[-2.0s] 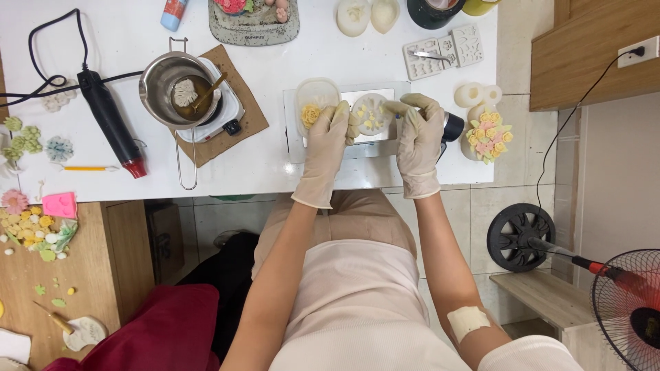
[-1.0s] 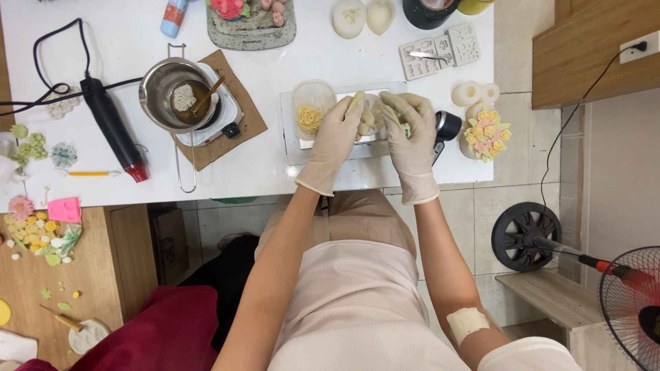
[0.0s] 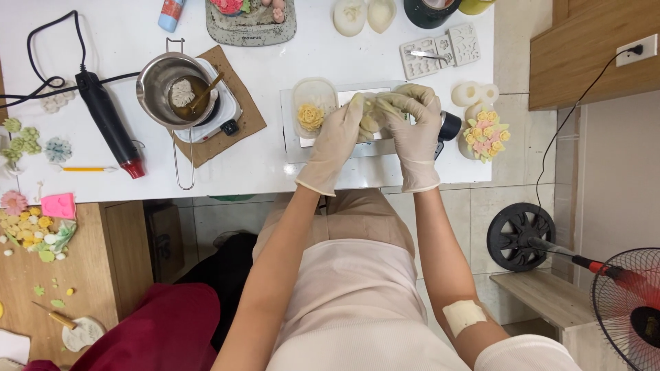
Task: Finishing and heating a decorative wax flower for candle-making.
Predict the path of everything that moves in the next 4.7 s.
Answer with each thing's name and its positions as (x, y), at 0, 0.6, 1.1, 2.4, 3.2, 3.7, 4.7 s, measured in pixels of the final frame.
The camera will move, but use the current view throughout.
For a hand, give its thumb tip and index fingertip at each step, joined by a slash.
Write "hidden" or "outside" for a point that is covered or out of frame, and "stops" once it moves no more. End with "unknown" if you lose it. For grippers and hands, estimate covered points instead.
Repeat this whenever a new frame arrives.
left hand: (360, 98)/(371, 113) (357, 110)/(366, 119) (339, 151)/(353, 155) (261, 183)/(288, 194) (278, 186)/(307, 188) (333, 165)/(343, 166) (330, 163)/(330, 173)
right hand: (378, 108)/(383, 97) (373, 107)/(378, 100) (364, 108)/(373, 98) (381, 139)/(379, 130) (373, 135)/(377, 114) (346, 172)/(346, 168) (338, 177)/(336, 165)

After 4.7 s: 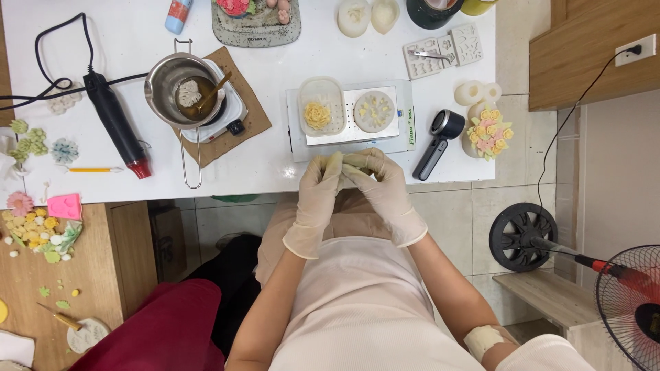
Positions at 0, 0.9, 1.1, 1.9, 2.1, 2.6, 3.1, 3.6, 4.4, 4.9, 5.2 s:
left hand: (338, 159)/(338, 169) (346, 146)/(350, 160) (339, 142)/(343, 158) (335, 145)/(338, 162) (335, 145)/(338, 162) (339, 148)/(341, 164) (338, 147)/(340, 163) (337, 147)/(339, 161) (330, 148)/(348, 160) (349, 143)/(377, 157) (338, 145)/(363, 154)
right hand: (346, 172)/(344, 161) (362, 150)/(360, 148) (379, 117)/(380, 114) (373, 117)/(380, 106) (371, 117)/(379, 107) (377, 113)/(384, 110) (391, 103)/(393, 109) (376, 122)/(373, 114) (352, 167)/(352, 153) (383, 113)/(389, 109) (381, 118)/(389, 111)

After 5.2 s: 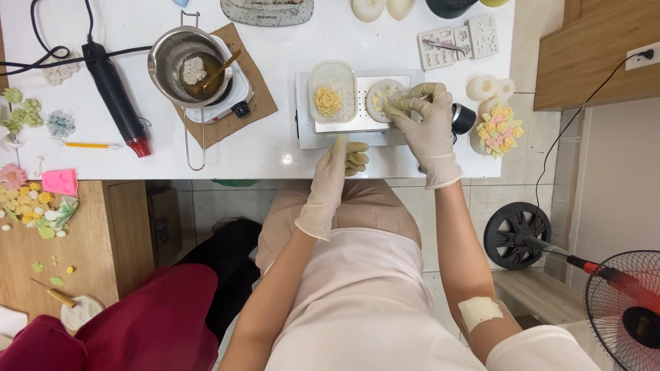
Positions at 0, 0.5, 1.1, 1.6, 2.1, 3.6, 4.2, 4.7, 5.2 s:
black heat gun with red nozzle: (114, 98) (114, 98) (114, 98) (114, 98) (114, 98) (130, 113) (40, 100) (216, 69) (277, 76)
steel melting pot with wire handle: (188, 66) (188, 66) (188, 66) (195, 84) (228, 82) (175, 92) stops
left hand: (342, 138)/(366, 149) (335, 143)/(358, 153) (291, 156)/(310, 162) (130, 143)/(130, 150) (130, 44)/(108, 29) (154, 123)/(107, 131) (77, 99)/(50, 101) (261, 104)/(199, 79) (315, 103)/(285, 87)
right hand: (387, 113)/(396, 107) (401, 110)/(394, 109) (405, 107)/(397, 95) (435, 103)/(425, 88) (430, 100)/(418, 86) (433, 103)/(423, 92) (383, 68)/(373, 26) (220, 169)/outside (236, 101)/(214, 8)

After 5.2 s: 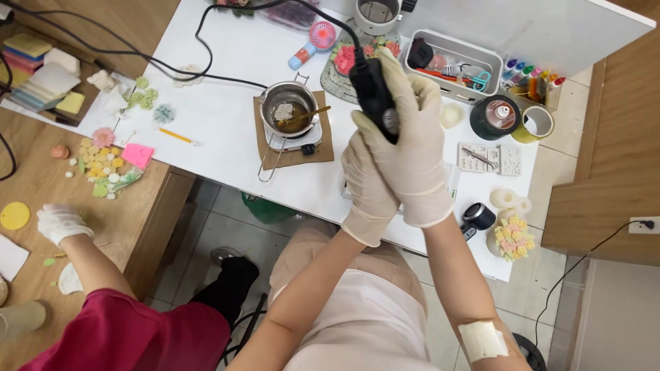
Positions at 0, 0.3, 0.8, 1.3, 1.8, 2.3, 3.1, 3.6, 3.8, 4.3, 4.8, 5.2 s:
black heat gun with red nozzle: (384, 115) (430, 113) (449, 128) (441, 129) (437, 131) (440, 129) (443, 130) stops
left hand: (395, 145)/(375, 128) (412, 161)/(388, 124) (406, 181)/(392, 164) (415, 196)/(401, 163) (411, 194)/(398, 164) stops
right hand: (357, 119)/(388, 60) (409, 106)/(453, 64) (426, 109)/(468, 92) (426, 107)/(467, 94) (425, 106)/(463, 95) (429, 106)/(467, 97) (428, 108)/(467, 97) stops

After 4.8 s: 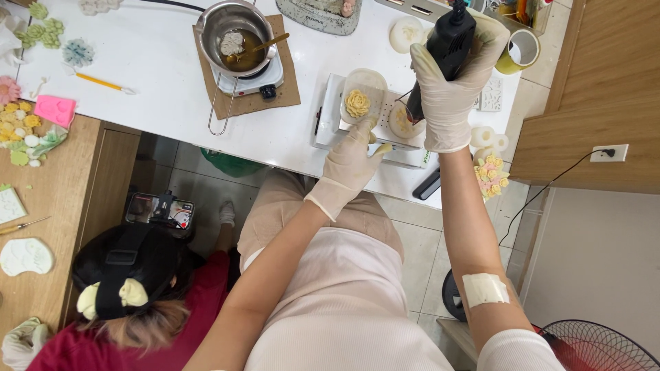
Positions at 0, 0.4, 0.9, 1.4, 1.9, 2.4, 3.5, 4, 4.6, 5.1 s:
black heat gun with red nozzle: (439, 69) (439, 70) (439, 71) (438, 72) (436, 72) (435, 72) (380, 80) (384, 67) (396, 66) (397, 68)
left hand: (387, 149)/(374, 120) (386, 149)/(373, 120) (387, 149)/(374, 122) (387, 149)/(373, 124) (386, 150)/(373, 125) (384, 151)/(371, 126) (375, 115)/(376, 80) (405, 109)/(405, 54) (415, 107)/(414, 54) (416, 108)/(413, 57)
right hand: (413, 47)/(460, 28) (413, 48)/(458, 30) (413, 50)/(460, 32) (412, 51)/(459, 32) (411, 51)/(457, 33) (409, 52)/(454, 34) (371, 84)/(426, 42) (478, 122)/(501, 98) (411, 157)/(445, 128) (399, 159)/(436, 128)

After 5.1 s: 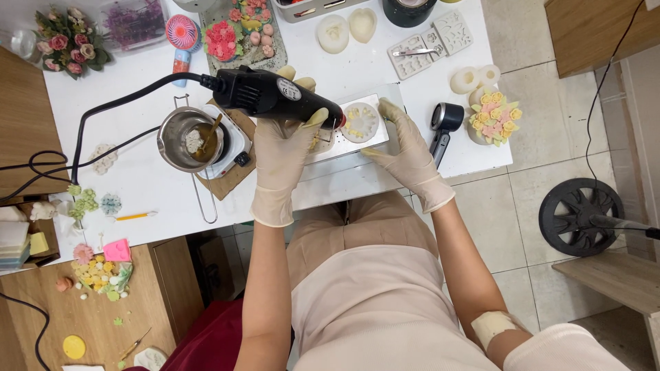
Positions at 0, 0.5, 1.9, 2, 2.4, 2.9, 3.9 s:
black heat gun with red nozzle: (279, 99) (284, 97) (285, 95) (285, 95) (288, 94) stops
right hand: (364, 154)/(380, 103) (359, 154)/(386, 98) (364, 161)/(389, 113) stops

